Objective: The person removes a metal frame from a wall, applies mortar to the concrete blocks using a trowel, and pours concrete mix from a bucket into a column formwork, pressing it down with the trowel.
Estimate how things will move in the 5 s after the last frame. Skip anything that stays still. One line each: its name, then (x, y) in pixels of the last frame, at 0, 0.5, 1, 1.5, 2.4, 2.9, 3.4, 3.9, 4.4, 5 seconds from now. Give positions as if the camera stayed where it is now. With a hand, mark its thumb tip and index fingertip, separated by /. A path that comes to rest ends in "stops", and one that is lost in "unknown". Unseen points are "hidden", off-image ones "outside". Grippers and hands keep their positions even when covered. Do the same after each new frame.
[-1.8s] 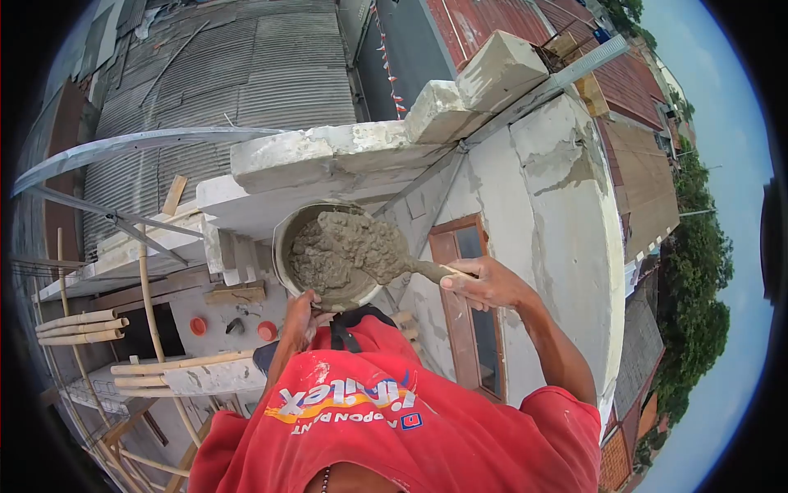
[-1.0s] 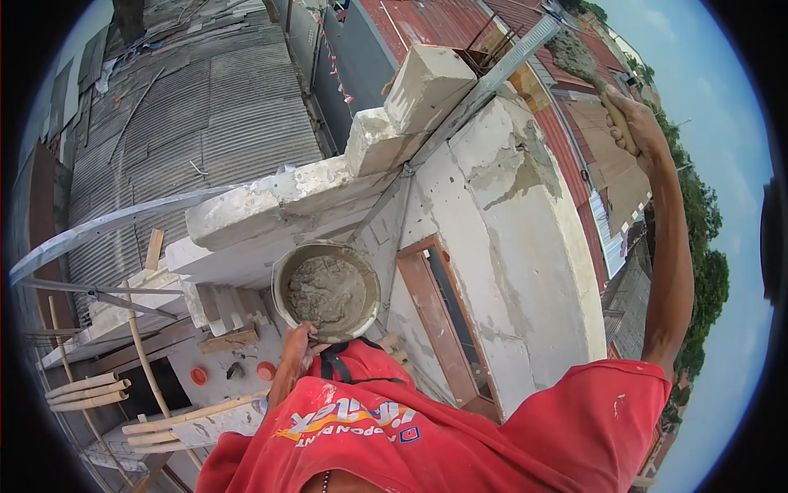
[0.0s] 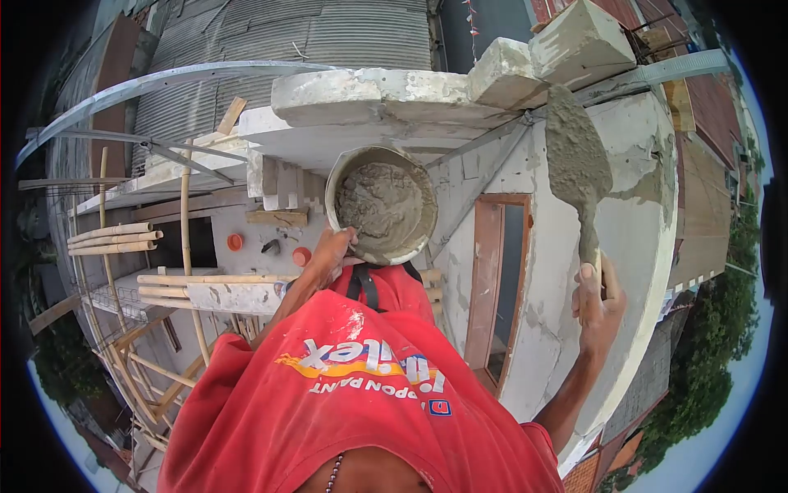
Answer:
grey mortar bucket: (380, 206) (402, 211) (398, 207) (413, 199) (419, 201) (415, 204) (423, 205) (418, 207) (439, 192) (457, 187)
wooden-handled trowel: (582, 182) (443, 198) (425, 240) (508, 214) (709, 89) (726, 167) (476, 197) (427, 244) (462, 234) (676, 195)
left hand: (353, 233)/(354, 237) (369, 241)/(360, 212) (366, 236)/(363, 227) (379, 229)/(377, 208) (384, 226)/(383, 223) (381, 226)/(380, 217) (386, 228)/(378, 194) (384, 231)/(376, 199) (402, 215)/(398, 190) (416, 212)/(415, 186)
right hand: (589, 265)/(587, 259) (466, 233)/(474, 218) (455, 263)/(451, 260) (563, 271)/(549, 268) unknown

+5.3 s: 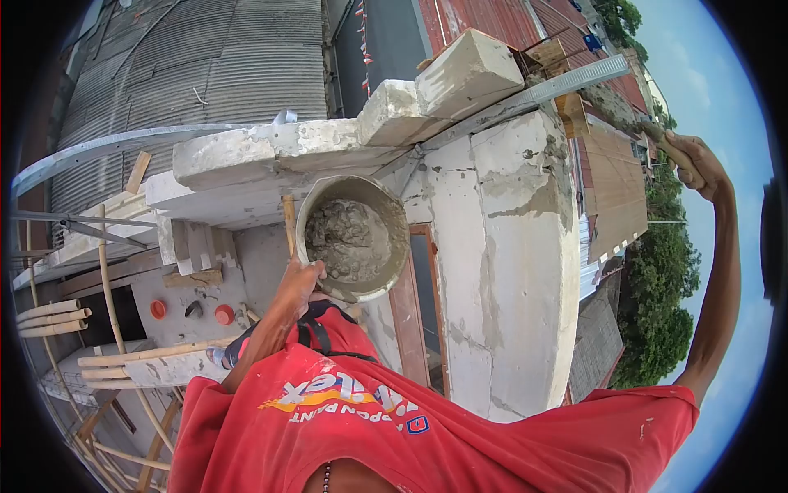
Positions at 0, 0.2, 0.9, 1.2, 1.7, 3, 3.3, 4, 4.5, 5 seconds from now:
grey mortar bucket: (352, 238) (342, 242) (319, 254) (318, 264) (316, 265) (298, 277) (270, 275) (293, 179) (382, 47) (337, 85)
wooden-handled trowel: (625, 116) (594, 95) (580, 242) (595, 154) (575, 123) (606, 118) (616, 165) (617, 154) (611, 154) (613, 163)
left hand: (321, 269)/(314, 249) (314, 274)/(308, 254) (292, 285)/(288, 271) (290, 291)/(289, 290) (292, 295)/(284, 281) (274, 310)/(275, 313) (250, 309)/(253, 318) (230, 210)/(232, 226) (309, 29)/(308, 39) (285, 85)/(287, 89)
right hand: (669, 133)/(667, 151) (635, 94)/(641, 114) (617, 283)/(602, 292) (626, 194)/(613, 207) (610, 150)/(599, 158) (615, 179)/(621, 169) (605, 208)/(602, 199) (596, 203)/(593, 199) stops

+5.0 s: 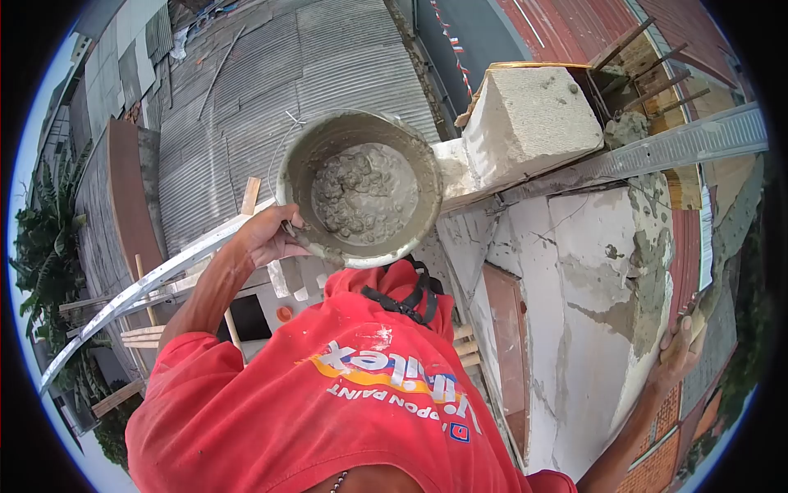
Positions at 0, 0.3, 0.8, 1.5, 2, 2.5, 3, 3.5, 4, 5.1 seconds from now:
grey mortar bucket: (359, 189) (354, 199) (334, 208) (330, 206) (328, 211) (329, 207) (327, 208) (335, 202) stops
wooden-handled trowel: (726, 244) (730, 237) (727, 238) (732, 233) (740, 245) (720, 275) (668, 309) (752, 336) hidden (367, 221)
left hand: (299, 216)/(304, 219) (296, 233)/(305, 233) (291, 234)/(297, 238) (285, 224)/(289, 214) (280, 217)/(305, 227) (286, 219)/(307, 227) (287, 224)/(301, 221) (295, 214)/(310, 225) (292, 229)/(298, 236) (303, 223)/(301, 208)
right hand: (689, 319)/(689, 308) (689, 321)/(689, 305) (692, 319)/(689, 306) (694, 316)/(692, 311) (694, 321)/(694, 314) (684, 357)/(681, 351) (653, 407)/(647, 389) (677, 364)/(678, 358) (685, 404)/(682, 352) (391, 242)/(400, 227)

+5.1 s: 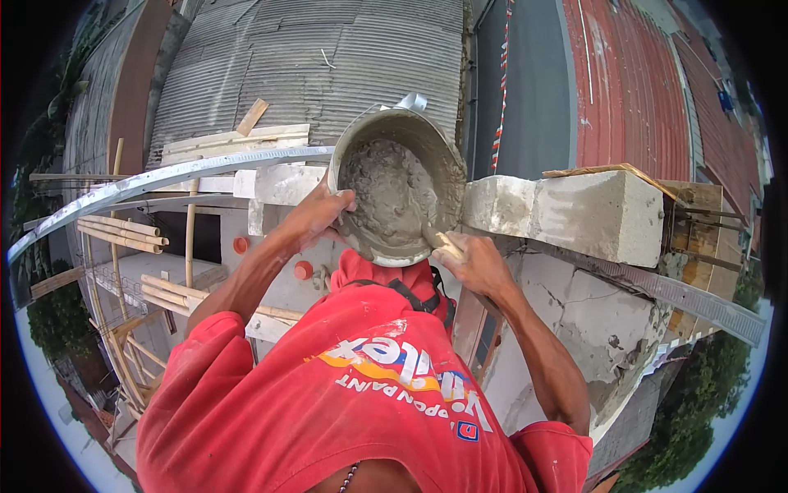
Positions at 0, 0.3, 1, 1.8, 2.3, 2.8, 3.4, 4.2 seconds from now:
grey mortar bucket: (396, 186) (395, 185) (393, 191) (413, 189) (416, 190) (417, 188) (410, 187) (403, 180)
wooden-handled trowel: (419, 219) (400, 227) (467, 227) hidden (750, 286) hidden (476, 213) (400, 214)
left hand: (357, 197)/(351, 174) (353, 197)/(349, 179) (355, 198)/(353, 185) (364, 187)/(360, 198) (366, 191)/(365, 191) (374, 188)/(369, 191) (375, 191)/(370, 176) (362, 193)/(353, 161)
right hand: (438, 253)/(446, 238) (420, 260)/(426, 246) (525, 313)/(520, 287) unknown

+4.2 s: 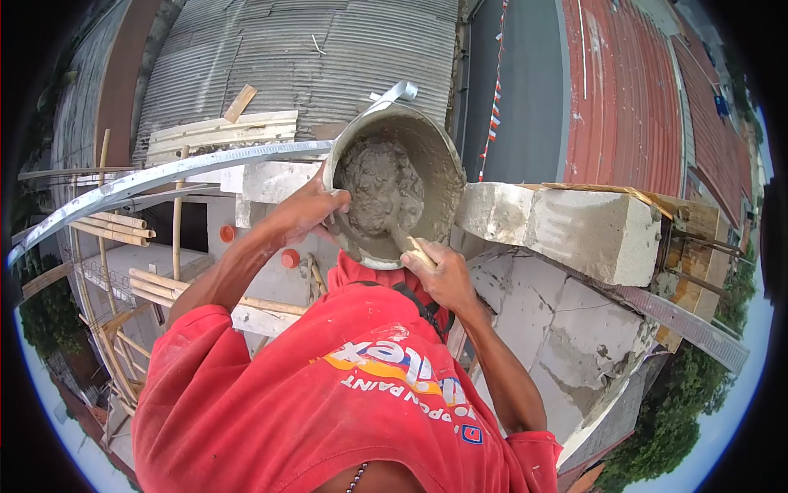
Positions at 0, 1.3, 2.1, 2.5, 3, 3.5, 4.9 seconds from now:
grey mortar bucket: (394, 185) (403, 193) (408, 193) (408, 195) (404, 191) (398, 185) hidden
wooden-handled trowel: (389, 219) hidden (724, 319) (661, 388) (660, 367) (670, 352) (698, 374)
left hand: (350, 200)/(342, 163) (354, 193)/(354, 193) (355, 194)/(350, 198) (357, 191)/(349, 199) (349, 189)/(342, 198) (356, 190)/(357, 191) unknown

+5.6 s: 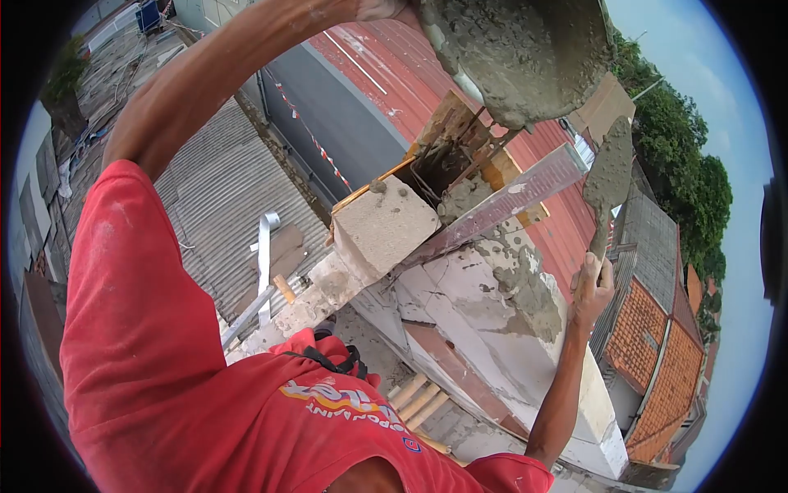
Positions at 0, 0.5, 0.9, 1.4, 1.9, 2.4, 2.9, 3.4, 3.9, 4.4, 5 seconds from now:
grey mortar bucket: (517, 52) (513, 56) (513, 65) (526, 40) (517, 64) (546, 55) (536, 51) (530, 70) (551, 63) (550, 57) (536, 71)
wooden-handled trowel: (607, 185) (632, 189) (588, 92) (561, 104) (581, 83) (557, 99) (577, 118) (564, 74) (558, 99) (582, 129) (577, 77)
left hand: outside outside/(265, 19) (208, 36)/(197, 55) (194, 47)/(185, 66) (194, 50)/(185, 69) (185, 53)/(177, 71) (183, 62)/(177, 80) (179, 64)/(173, 82) (179, 66)/(173, 83) (175, 68)/(171, 85) (188, 78)/(184, 96)
right hand: (592, 255)/(587, 260) (609, 264)/(615, 258) (639, 149)/(652, 137) (623, 182)/(637, 156) (629, 141)/(640, 126) (612, 172)/(625, 144) (635, 230)/(651, 194) (610, 132)/(623, 110) (609, 185)/(623, 151) (640, 246)/(653, 207) (618, 122)/(627, 103)

